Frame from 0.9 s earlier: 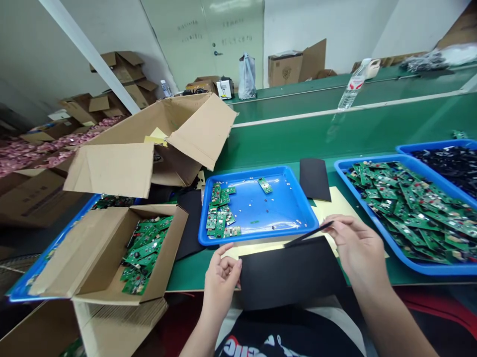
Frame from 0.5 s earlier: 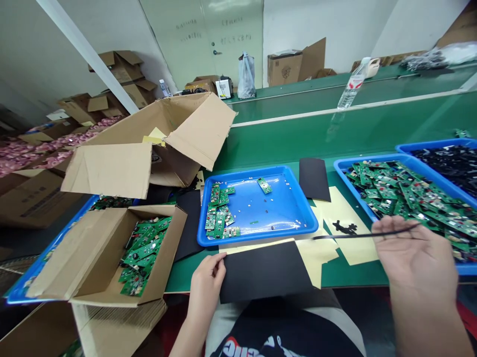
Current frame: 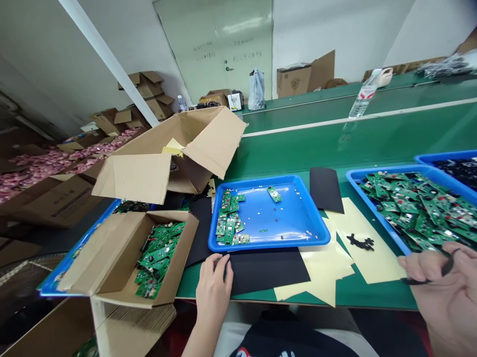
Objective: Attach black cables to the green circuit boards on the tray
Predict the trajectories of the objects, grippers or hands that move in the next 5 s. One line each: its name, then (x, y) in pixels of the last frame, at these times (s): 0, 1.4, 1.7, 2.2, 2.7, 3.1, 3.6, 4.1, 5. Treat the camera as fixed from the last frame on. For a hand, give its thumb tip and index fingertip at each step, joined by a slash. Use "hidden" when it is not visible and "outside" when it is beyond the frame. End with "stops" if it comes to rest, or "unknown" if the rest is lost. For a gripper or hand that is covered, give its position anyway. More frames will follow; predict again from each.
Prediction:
black foam sheet: (265, 270) (273, 255) stops
thin black strip: hidden (296, 166) (297, 167) (313, 165) (295, 159) (291, 163) stops
green circuit board: (274, 194) (272, 189) (277, 180) (279, 176) (282, 171) (280, 175) stops
left hand: (229, 265)/(230, 257) (275, 190)/(269, 186) (276, 188)/(277, 184) (284, 171)/(292, 164) (290, 166)/(303, 157) (286, 171)/(302, 159) (287, 170)/(302, 162) (287, 167)/(301, 165) (287, 170)/(302, 160)

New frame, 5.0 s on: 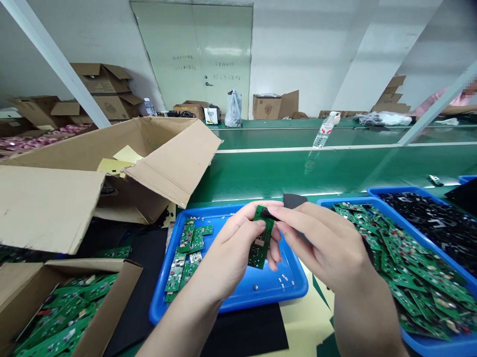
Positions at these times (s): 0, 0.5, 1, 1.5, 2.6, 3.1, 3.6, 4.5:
thin black strip: (271, 216) (272, 216) (275, 212) (279, 216) (303, 268) (295, 186) (289, 245) (336, 287)
green circuit board: (261, 238) (261, 237) (266, 230) (270, 224) (270, 216) (269, 217) (258, 208) (267, 221)
left hand: (268, 223)/(286, 207) (268, 215)/(282, 228) (272, 213)/(277, 237) (274, 216)/(274, 243) (272, 223)/(287, 205) (272, 226)/(282, 200) (261, 218)/(269, 188) (260, 224)/(275, 218)
right hand: (287, 226)/(270, 213) (285, 224)/(268, 208) (290, 217)/(276, 213) (293, 212)/(278, 214) (291, 217)/(285, 217) (295, 225)/(288, 228) (318, 231)/(311, 227) (296, 243)/(281, 215)

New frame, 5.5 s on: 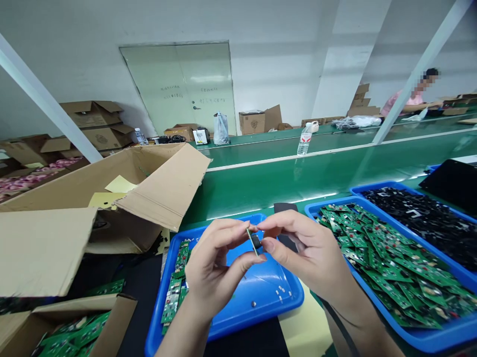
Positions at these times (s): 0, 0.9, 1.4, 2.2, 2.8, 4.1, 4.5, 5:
thin black strip: (313, 293) (264, 237) (263, 230) (265, 237) (293, 230) (288, 276) (263, 244) (263, 239)
green circuit board: (253, 242) (264, 249) (259, 249) (252, 263) (256, 249) (258, 244) (258, 243) (262, 241)
left hand: (261, 259)/(252, 231) (261, 256)/(264, 228) (251, 247)/(264, 224) (254, 251)/(269, 252) (261, 253)/(265, 233) (250, 247)/(258, 233) (252, 250)/(260, 232) (258, 250)/(276, 231)
right hand: (264, 245)/(258, 234) (270, 233)/(268, 238) (271, 229)/(266, 234) (283, 230)/(265, 236) (285, 239)/(272, 227) (267, 254)/(251, 225) (266, 255)/(251, 223) (268, 250)/(252, 215)

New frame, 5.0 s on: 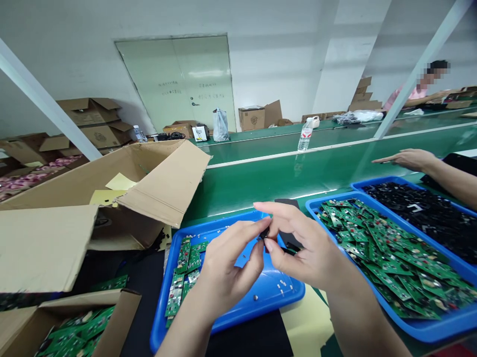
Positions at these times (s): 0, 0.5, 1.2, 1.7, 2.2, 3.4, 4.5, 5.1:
thin black strip: (265, 234) (252, 228) (237, 221) hidden hidden hidden hidden hidden
green circuit board: (263, 236) (258, 237) (252, 237) (252, 238) (242, 222) hidden hidden hidden
green circuit board: hidden hidden hidden hidden hidden (202, 249) (205, 216) (204, 215)
left hand: (259, 245)/(278, 226) (264, 246)/(272, 240) (240, 231)/(242, 210) (235, 226)/(237, 218) (227, 212)/(226, 206) (207, 245)/(205, 242) (204, 224)/(204, 208) (208, 228)/(196, 199)
right hand: (269, 245)/(254, 210) (269, 242)/(243, 222) (261, 240)/(263, 250) (259, 236)/(264, 252) (254, 229)/(251, 230) (365, 242)/(358, 239) unknown

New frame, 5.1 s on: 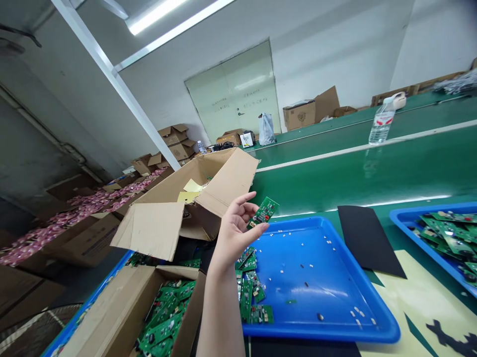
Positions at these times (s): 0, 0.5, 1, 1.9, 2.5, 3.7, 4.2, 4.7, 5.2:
green circuit board: (263, 212) (303, 238) (294, 227) (287, 234) (287, 245) (307, 253) (299, 257) (309, 256) (307, 254)
thin black strip: hidden hidden hidden (332, 256) (332, 302) (380, 283) (378, 292) (373, 284) (379, 287)
left hand: (268, 225)/(255, 197) (276, 238)/(294, 240) (291, 234)/(301, 214) (313, 231)/(297, 248) (320, 254)/(299, 262) (309, 246)/(322, 263) (310, 240)/(302, 248) (324, 240)/(327, 253) (317, 239)/(335, 232)

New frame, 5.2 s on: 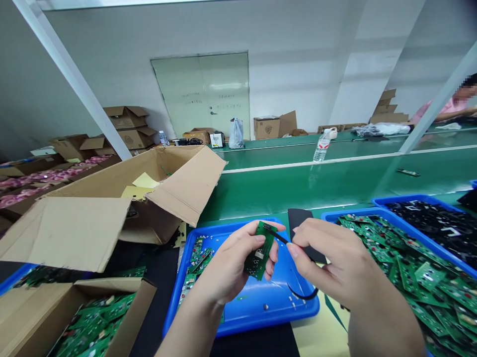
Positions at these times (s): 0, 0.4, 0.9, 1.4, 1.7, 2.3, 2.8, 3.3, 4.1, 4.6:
green circuit board: (260, 251) (262, 251) (263, 251) (264, 250) (264, 247) (278, 247) (272, 244) (271, 233) (259, 229) (256, 227)
thin black strip: (309, 273) (307, 259) (305, 260) (301, 265) (304, 265) (285, 236) (278, 239) (292, 222) (272, 232) (288, 260)
left hand: (269, 237)/(283, 230) (270, 237)/(286, 227) (270, 233)/(285, 227) (271, 234)/(285, 228) (270, 228)/(282, 233) (281, 239)/(277, 265) (274, 239)/(271, 265) (273, 242)/(284, 217) (268, 236)/(268, 211) (255, 231)/(264, 216)
right hand: (294, 246)/(293, 265) (287, 243)/(296, 262) (287, 241)/(296, 261) (285, 240)/(293, 258) (286, 239)/(293, 257) (288, 228)/(289, 239) (282, 226)/(281, 189) (286, 235)/(282, 209) (285, 238)/(272, 242) (306, 219)/(298, 206)

